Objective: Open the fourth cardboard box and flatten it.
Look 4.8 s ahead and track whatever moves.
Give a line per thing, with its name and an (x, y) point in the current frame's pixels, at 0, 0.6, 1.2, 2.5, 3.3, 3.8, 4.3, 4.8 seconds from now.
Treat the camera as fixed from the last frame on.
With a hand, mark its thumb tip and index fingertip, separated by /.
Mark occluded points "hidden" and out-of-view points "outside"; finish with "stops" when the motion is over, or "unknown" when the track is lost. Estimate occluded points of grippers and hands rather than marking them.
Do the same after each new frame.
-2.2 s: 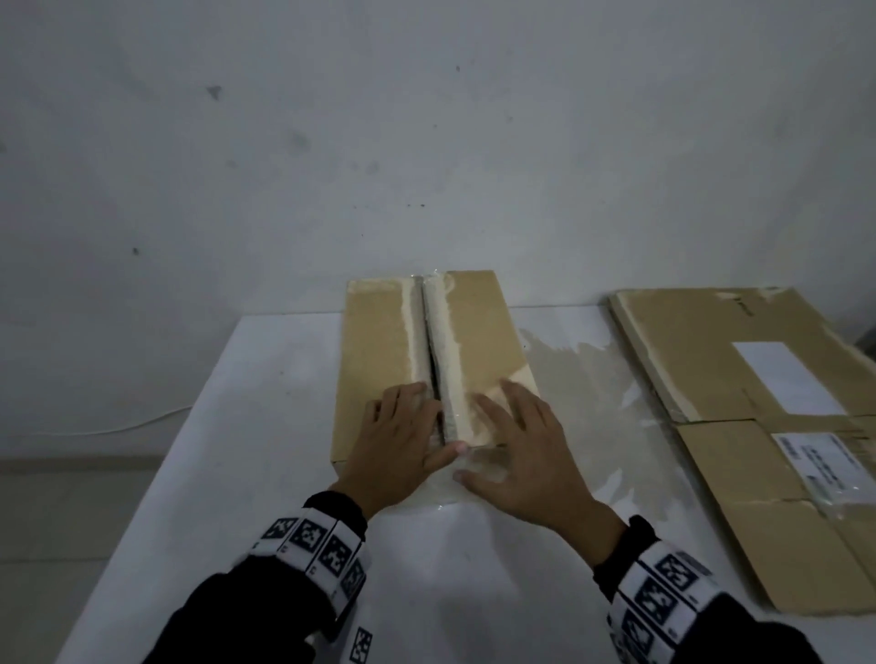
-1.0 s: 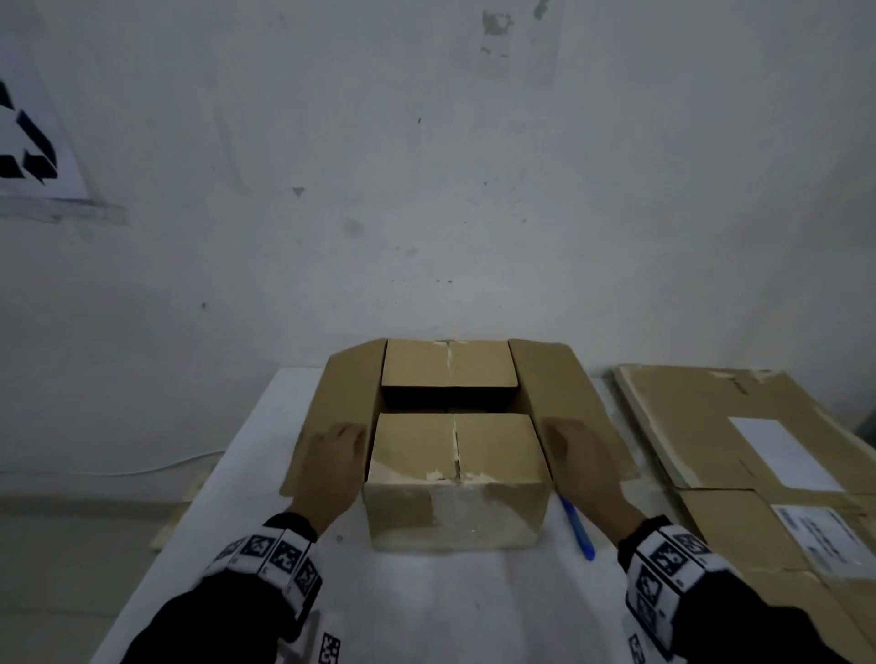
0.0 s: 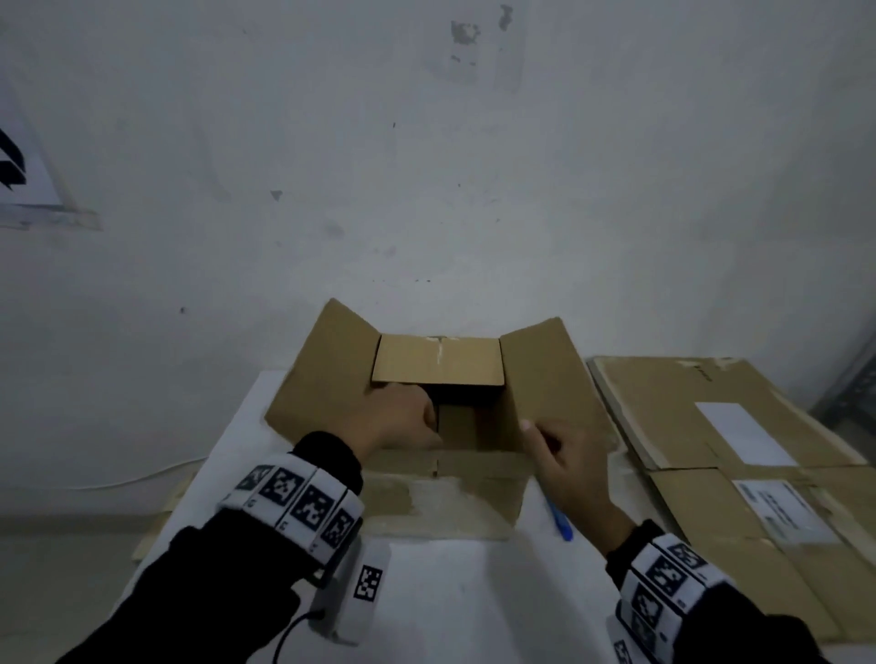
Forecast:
cardboard box with PICO logo and blank white label: (438, 427) (418, 440) (371, 441) (357, 433) (363, 423) (389, 415) (359, 405) (358, 411)
blue utility knife: (561, 520) (549, 497) stops
left hand: (437, 431)/(423, 428) (466, 493)/(445, 477) (331, 467)/(333, 440) (332, 348)/(341, 365) (341, 334)/(314, 319) (351, 327)/(346, 309) (352, 349)/(334, 349) (357, 386)/(334, 347)
right hand: (525, 417)/(536, 457) (551, 519)/(558, 550) (484, 419)/(494, 394) (354, 363)/(394, 348) (436, 367)/(425, 386) (462, 317)/(475, 320) (342, 344)/(387, 307) (346, 346)/(386, 308)

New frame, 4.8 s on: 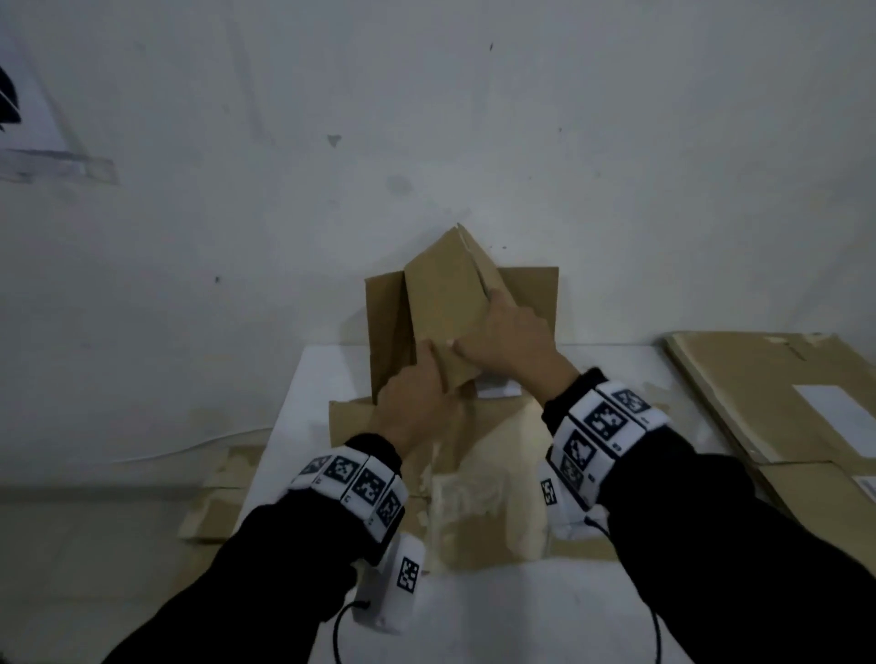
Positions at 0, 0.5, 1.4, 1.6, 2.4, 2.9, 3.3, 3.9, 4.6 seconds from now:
cardboard box with PICO logo and blank white label: (463, 411) (467, 454) (460, 469) (460, 461) (472, 474) (474, 491) (476, 503) (474, 523) (543, 494)
left hand: (460, 381)/(425, 333) (452, 446)/(427, 404) (412, 419)/(396, 396) (419, 402)/(399, 395) (439, 405)/(426, 386) (422, 538)/(414, 502) (431, 600)/(413, 555) (410, 648)/(367, 561) (403, 502)/(387, 554)
right hand: (451, 335)/(491, 287) (456, 380)/(488, 363) (505, 417)/(514, 420) (465, 388)/(471, 373) (487, 396)/(492, 379) (466, 500)/(476, 466) (446, 618)/(457, 574) (545, 627)/(615, 589) (682, 518)/(706, 560)

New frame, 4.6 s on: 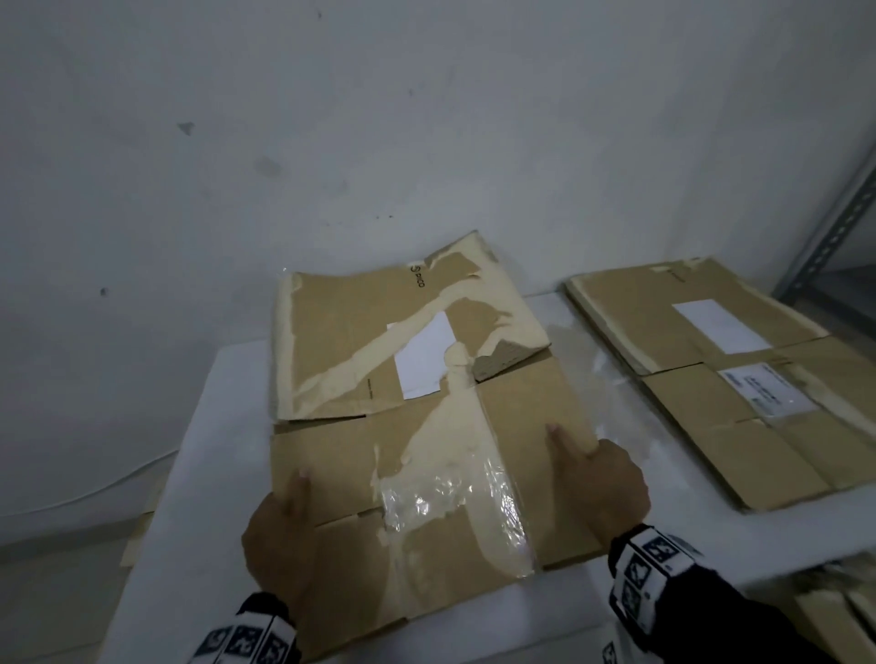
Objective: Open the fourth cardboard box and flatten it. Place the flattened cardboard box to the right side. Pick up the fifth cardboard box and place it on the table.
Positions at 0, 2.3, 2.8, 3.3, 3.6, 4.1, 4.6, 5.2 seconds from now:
cardboard box with PICO logo and blank white label: (431, 431) (696, 338) stops
taped cardboard box with barcode label: (123, 615) (123, 615) (123, 615) (123, 615) (123, 615) (123, 615) (141, 634) outside

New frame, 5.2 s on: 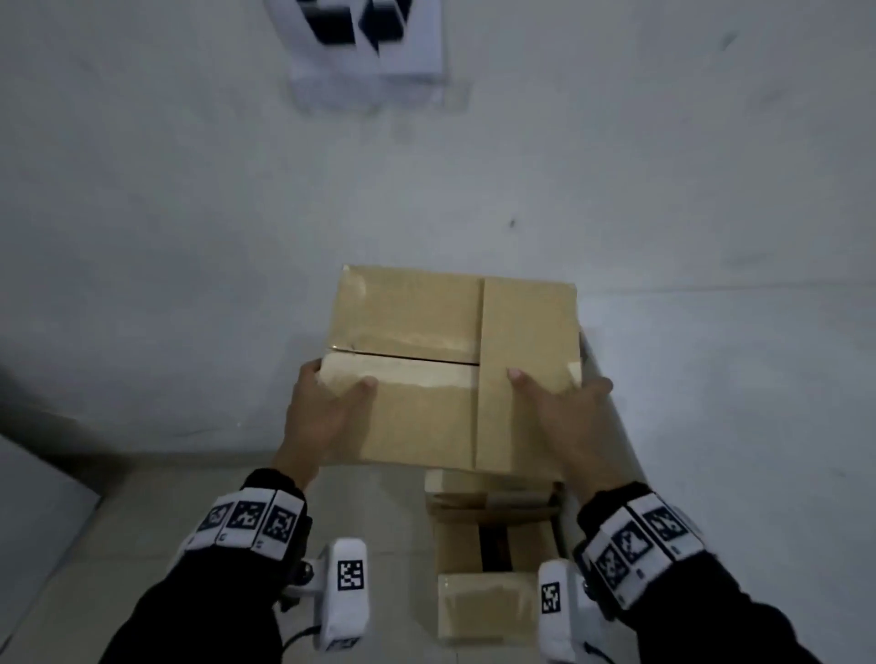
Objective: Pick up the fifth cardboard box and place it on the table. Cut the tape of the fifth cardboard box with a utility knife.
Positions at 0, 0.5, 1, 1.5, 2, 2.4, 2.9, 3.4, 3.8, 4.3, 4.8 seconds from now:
taped cardboard box with barcode label: (454, 372) (872, 154) outside outside outside outside outside outside outside outside outside
left hand: (378, 378)/(335, 367) (644, 199)/(573, 173) outside/(826, 288) outside/(832, 301) outside outside outside outside outside outside/(836, 297) outside/(839, 292)
right hand: (515, 376)/(568, 386) outside outside outside outside outside outside outside outside outside outside

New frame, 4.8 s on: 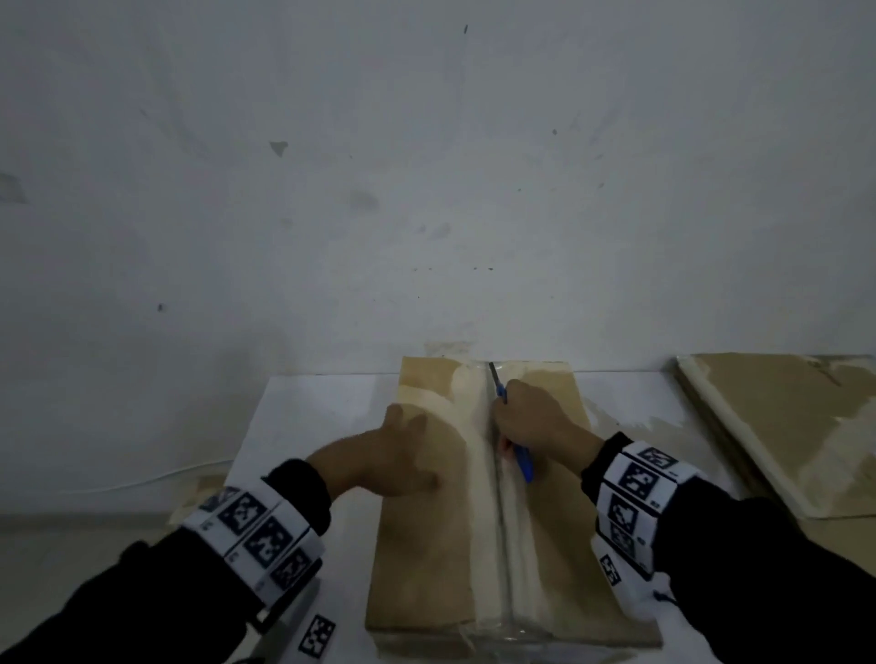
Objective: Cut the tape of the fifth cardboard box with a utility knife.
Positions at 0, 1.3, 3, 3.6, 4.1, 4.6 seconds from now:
blue utility knife: (513, 427) (506, 431) (511, 434) (512, 437) (512, 447) (526, 470)
left hand: (444, 473)/(420, 414) (447, 385)/(401, 354) stops
right hand: (497, 402)/(506, 416) (498, 403)/(502, 415) (495, 407)/(495, 417) (491, 410)/(483, 412) (498, 446)/(495, 460) (494, 440)/(494, 447)

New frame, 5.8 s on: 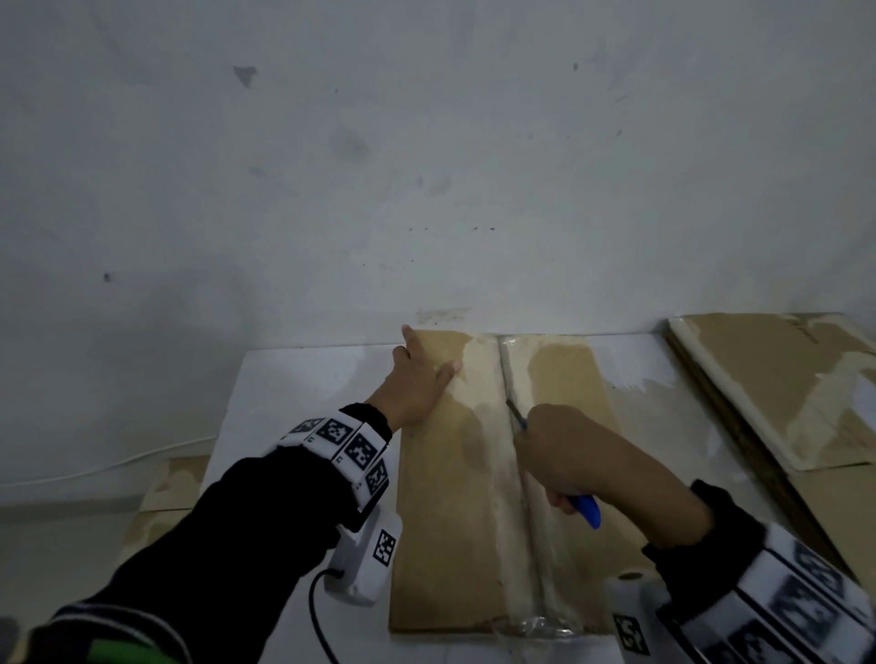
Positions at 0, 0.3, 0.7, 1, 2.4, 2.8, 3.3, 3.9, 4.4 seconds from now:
taped cardboard box with barcode label: (520, 486) (518, 488) (517, 486) (519, 487) (552, 510) (553, 508) (554, 507) (546, 463) (540, 456)
blue utility knife: (558, 464) (558, 468) (543, 469) (576, 503) (649, 638) outside outside outside (695, 642)
left hand: (459, 361)/(406, 324) (458, 361)/(406, 325) (459, 362)/(407, 325) (458, 361)/(407, 324) (495, 532)/(438, 478) (496, 536)/(439, 482) (493, 528)/(437, 478) (488, 470)/(438, 428) (482, 451)/(437, 410)

